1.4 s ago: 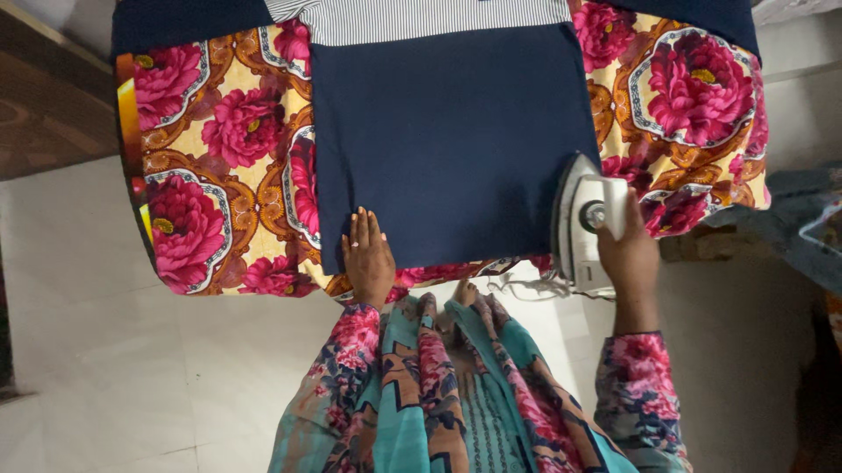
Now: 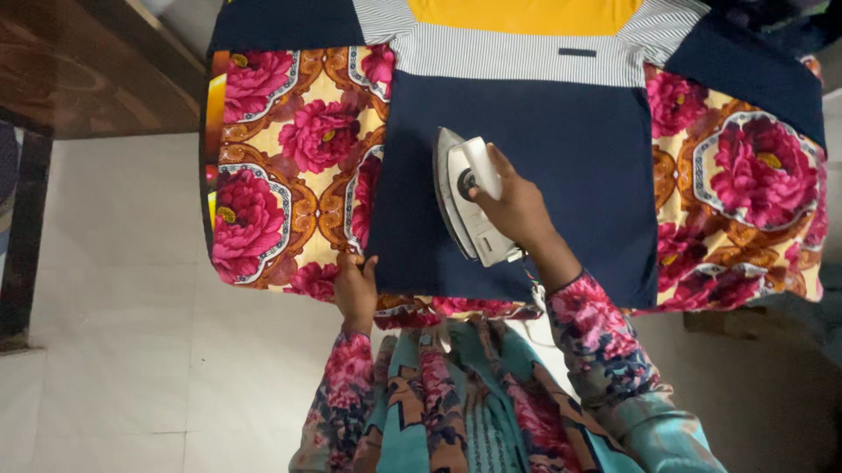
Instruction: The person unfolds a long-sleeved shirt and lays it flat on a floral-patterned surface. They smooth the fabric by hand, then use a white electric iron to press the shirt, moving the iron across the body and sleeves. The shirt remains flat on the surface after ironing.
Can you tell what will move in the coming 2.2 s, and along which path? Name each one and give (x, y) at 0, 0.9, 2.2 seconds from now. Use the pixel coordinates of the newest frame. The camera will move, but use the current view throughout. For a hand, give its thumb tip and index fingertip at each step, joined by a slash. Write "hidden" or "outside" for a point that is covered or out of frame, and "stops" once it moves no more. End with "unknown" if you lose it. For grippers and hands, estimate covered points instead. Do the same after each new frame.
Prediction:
white electric iron: (474, 197) (444, 177) (408, 198)
left hand: (374, 258)/(358, 258) (250, 242)/(218, 246) (378, 264)/(370, 247)
right hand: (472, 193)/(494, 144) (443, 173)/(455, 126) (411, 200)/(407, 155)

